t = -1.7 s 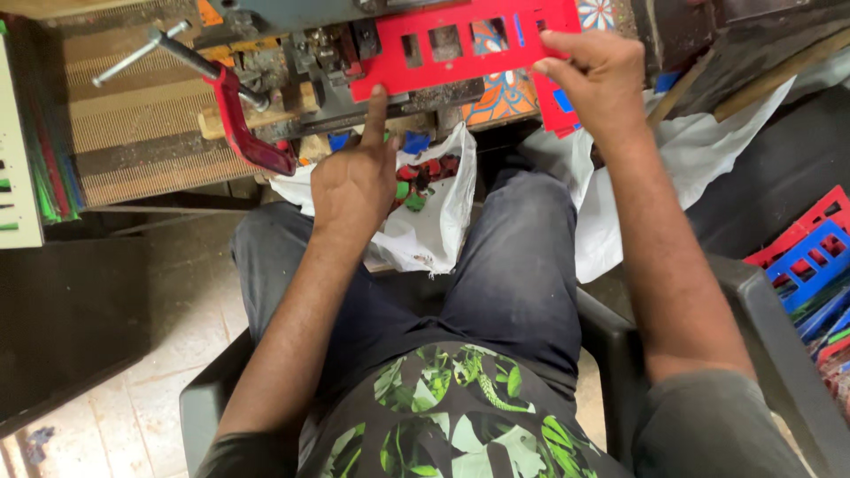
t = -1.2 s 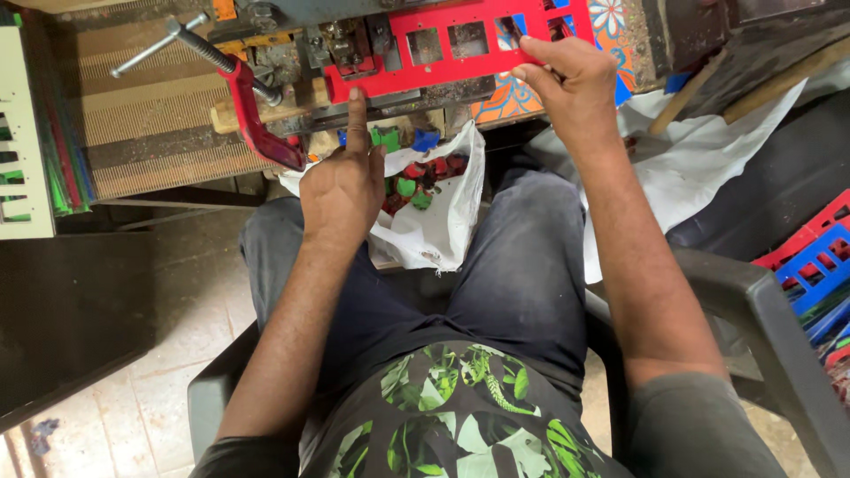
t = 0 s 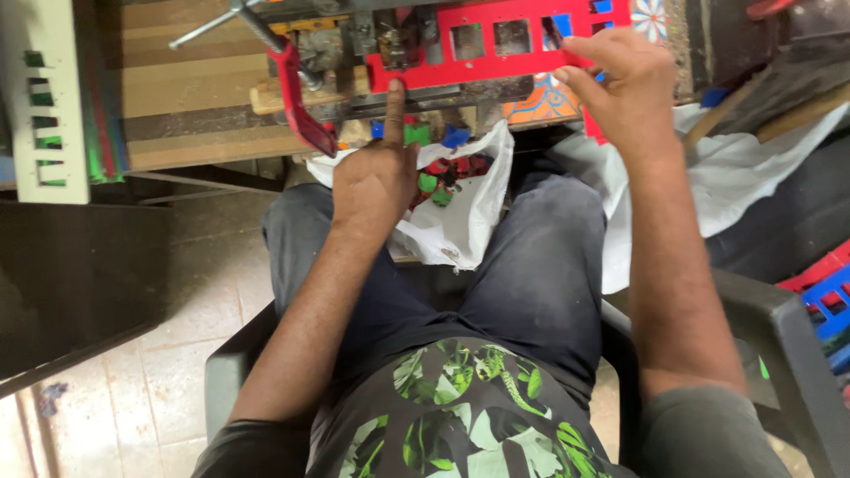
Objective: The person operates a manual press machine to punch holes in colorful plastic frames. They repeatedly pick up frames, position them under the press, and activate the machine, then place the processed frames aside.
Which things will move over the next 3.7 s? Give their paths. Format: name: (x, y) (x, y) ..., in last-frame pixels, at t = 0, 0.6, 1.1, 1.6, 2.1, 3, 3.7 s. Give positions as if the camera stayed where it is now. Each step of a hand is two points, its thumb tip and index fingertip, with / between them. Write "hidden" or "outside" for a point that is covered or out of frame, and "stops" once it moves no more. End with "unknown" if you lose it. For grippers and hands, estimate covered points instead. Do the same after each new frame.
red plastic frame: (497, 41) (477, 42) (478, 42) (558, 90) outside hidden hidden
red plastic frame: (596, 119) (596, 119) (596, 119) (596, 119) (596, 119) (609, 68) (544, 81)
left hand: (414, 152)/(386, 82) (415, 150)/(388, 81) (417, 149)/(387, 80) (425, 177)/(410, 139) (414, 197)/(409, 181) (418, 208)/(412, 184) (458, 152)/(445, 82)
right hand: (563, 75)/(575, 43) (553, 85)/(558, 40) (555, 81)/(546, 3) (626, 152)/(646, 74) outside (569, 109)/(624, 63) (598, 144)/(598, 97)

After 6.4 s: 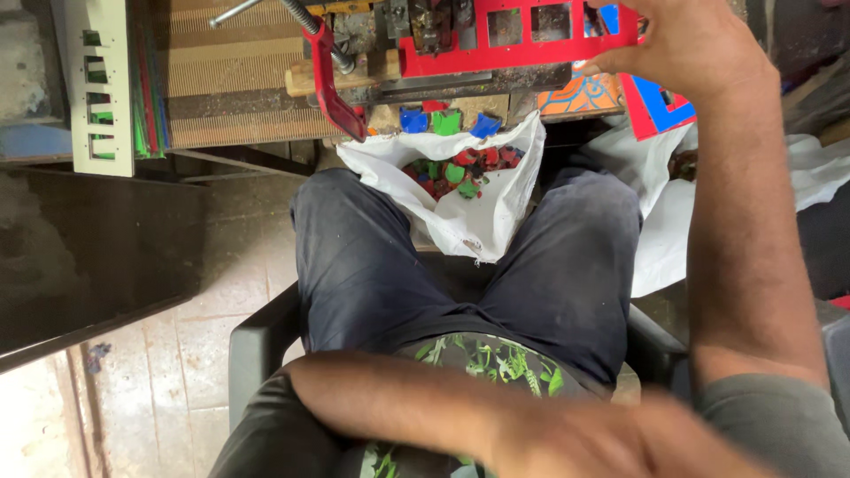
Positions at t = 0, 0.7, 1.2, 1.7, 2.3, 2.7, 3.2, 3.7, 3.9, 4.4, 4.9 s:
red plastic frame: (515, 29) (519, 27) (533, 38) outside outside hidden hidden hidden hidden hidden hidden
blue plastic frame: (644, 90) (644, 90) (644, 90) (644, 90) (644, 90) (654, 36) (639, 44) (579, 17) (576, 15) (524, 20) (513, 19)
left hand: outside (442, 137)/(402, 71) (443, 145)/(412, 86) (431, 176)/(422, 148) (438, 187)/(437, 166) (452, 198)/(448, 168) (477, 173)/(467, 126) (479, 118)/(469, 54) (478, 122)/(469, 57) (440, 129)/(414, 62) (445, 142)/(420, 61)
right hand: (595, 71)/(622, 21) (591, 71)/outside (607, 84)/outside outside outside (624, 91)/(671, 39) (670, 129)/(706, 81) (629, 67)/(657, 7) (628, 56)/(667, 2) (573, 62)/(609, 6) (573, 58)/(617, 30)

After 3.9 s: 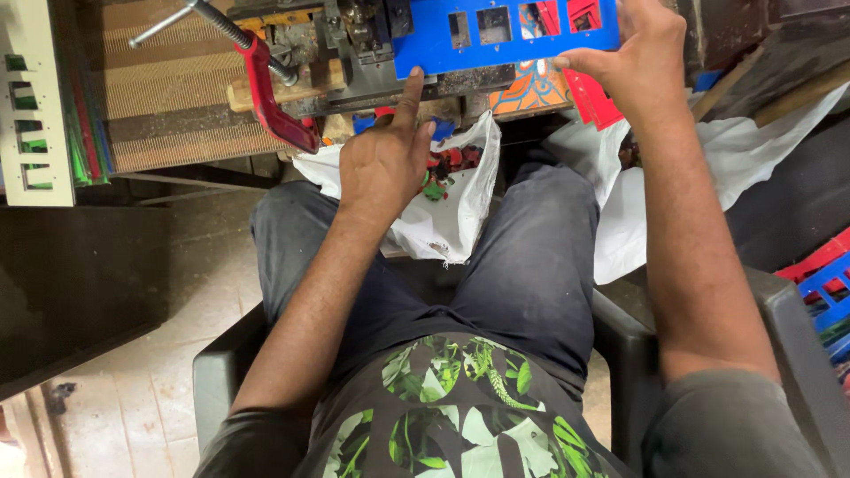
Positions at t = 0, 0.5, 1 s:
blue plastic frame: (505, 28) (458, 35) (451, 32)
left hand: (429, 131)/(412, 70) (393, 141)/(360, 78) (402, 151)/(368, 75)
right hand: (562, 61)/(591, 10) (513, 69)/(539, 16) (515, 64)/(552, 36)

